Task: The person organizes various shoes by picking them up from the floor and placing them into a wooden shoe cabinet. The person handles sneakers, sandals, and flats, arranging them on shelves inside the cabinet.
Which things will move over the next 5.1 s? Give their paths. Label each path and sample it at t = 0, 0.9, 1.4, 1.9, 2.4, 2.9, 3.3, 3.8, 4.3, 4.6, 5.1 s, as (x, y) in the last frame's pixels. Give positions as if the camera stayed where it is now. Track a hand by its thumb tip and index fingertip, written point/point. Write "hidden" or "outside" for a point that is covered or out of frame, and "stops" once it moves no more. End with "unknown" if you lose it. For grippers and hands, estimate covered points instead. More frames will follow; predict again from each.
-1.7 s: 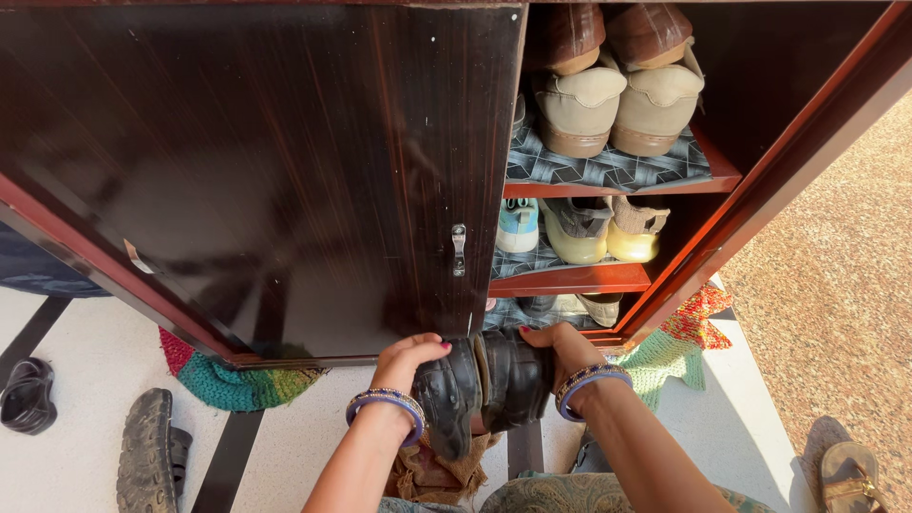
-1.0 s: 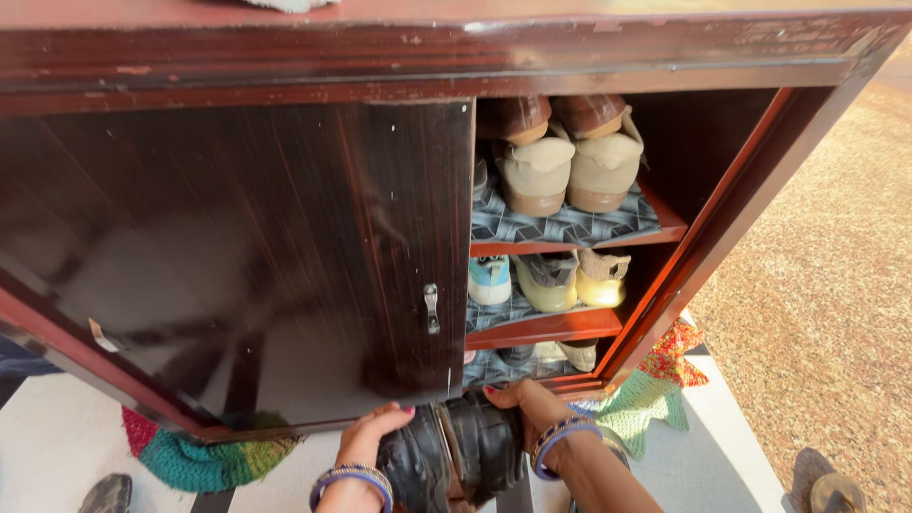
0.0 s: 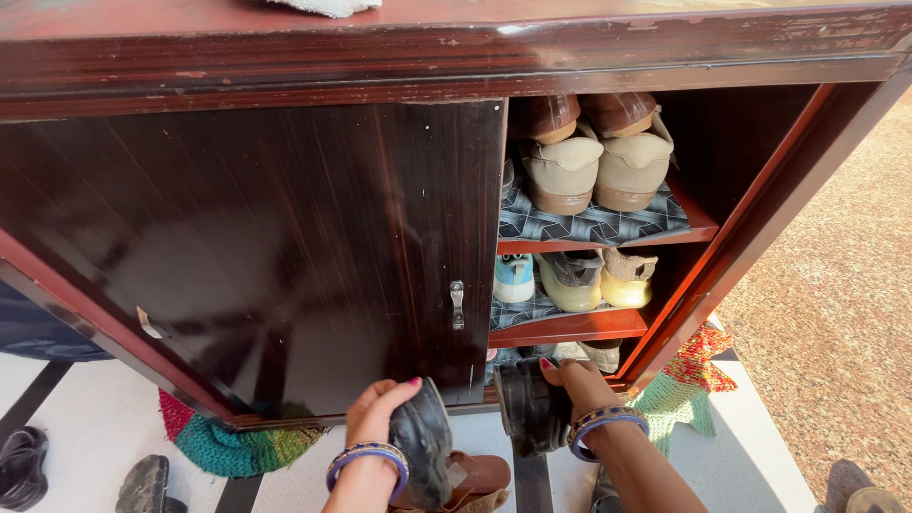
black leather shoe: (423, 445) (451, 459) (506, 392) (567, 318) (553, 338) (537, 360) (538, 319) (527, 306) (521, 279) (529, 272) (550, 262)
black leather shoe: (532, 406) (523, 436) (579, 423) (679, 400) (678, 416) (630, 406) (646, 349) (618, 310) (603, 273) (608, 268) (622, 261)
left hand: (413, 379)/(397, 386) (471, 483)/(459, 423) unknown
right hand: (544, 360)/(541, 369) (517, 447)/(523, 408) (574, 403)/(570, 397) (688, 399)/(676, 379) (720, 478)/(689, 405) (643, 446)/(639, 395) (650, 436)/(643, 391) (611, 383)/(613, 360) (602, 319)/(591, 306) (603, 285)/(602, 267) (610, 259)/(654, 248)

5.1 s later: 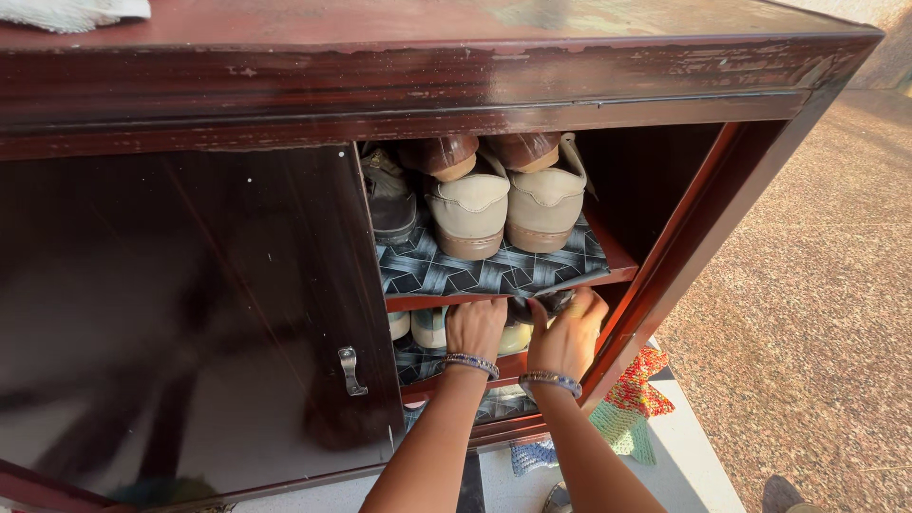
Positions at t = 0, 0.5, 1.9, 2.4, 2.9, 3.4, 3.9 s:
black leather shoe: (547, 305) hidden (520, 294) stops
left hand: (496, 306)/(497, 305) (474, 362)/(485, 327) outside outside outside outside outside
right hand: (535, 303)/(580, 290) (514, 324)/(578, 301) outside/(369, 478) outside/(391, 478) outside/(511, 464) outside/(667, 468) outside

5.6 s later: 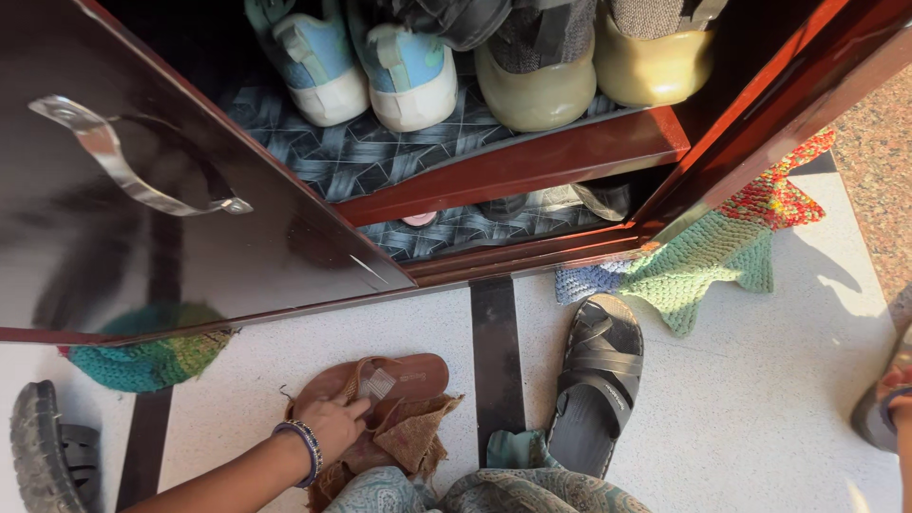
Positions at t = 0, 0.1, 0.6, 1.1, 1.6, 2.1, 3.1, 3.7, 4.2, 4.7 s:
dark flip-flop with gold straps: hidden outside outside outside (659, 350) (283, 436) (185, 469) (207, 468) stops
brown flip-flop: (373, 388) (387, 384) (374, 394) (376, 396) (345, 390) (363, 355) stops
black cross-strap sandal: (54, 449) (54, 449) (54, 449) (54, 449) (54, 449) (54, 449) (3, 482) (33, 467) (123, 420) (144, 416)
black cross-strap sandal: (596, 382) (596, 382) (596, 382) (596, 382) (596, 382) (596, 382) (596, 382) (596, 382) (521, 344) (285, 380)
left hand: (350, 435)/(353, 429) (361, 432)/(364, 428) (360, 439)/(370, 429) (359, 440)/(373, 427) (317, 419)/(329, 410) (267, 497)/(272, 471) outside outside/(64, 502) (70, 487)/(75, 424) (69, 430)/(98, 398)

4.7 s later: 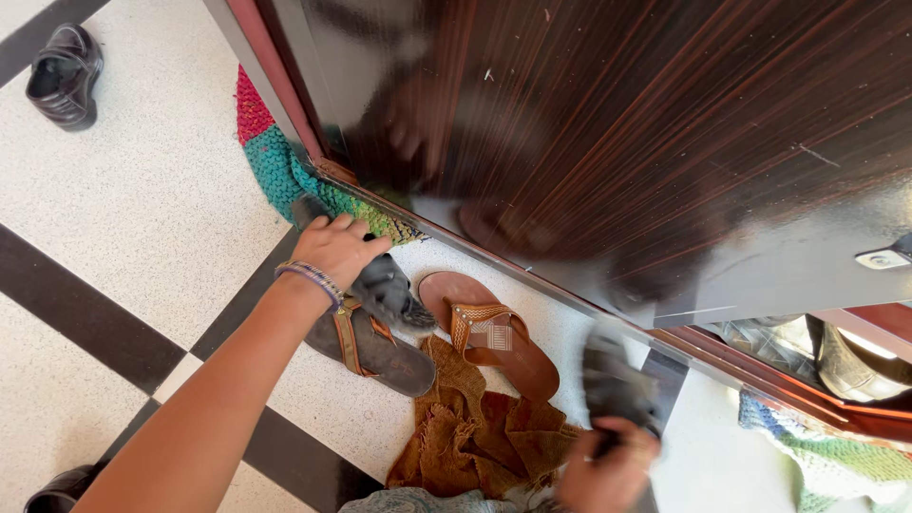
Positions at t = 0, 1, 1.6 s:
black cross-strap sandal: (370, 276) (249, 305) (97, 385)
black cross-strap sandal: (620, 392) (364, 299) (205, 293)
left hand: (353, 259)/(383, 247) (287, 366)/(249, 308) (193, 397)/(98, 376)
right hand: (598, 434)/(608, 423) (369, 369)/(376, 328) (228, 359)/(240, 350)

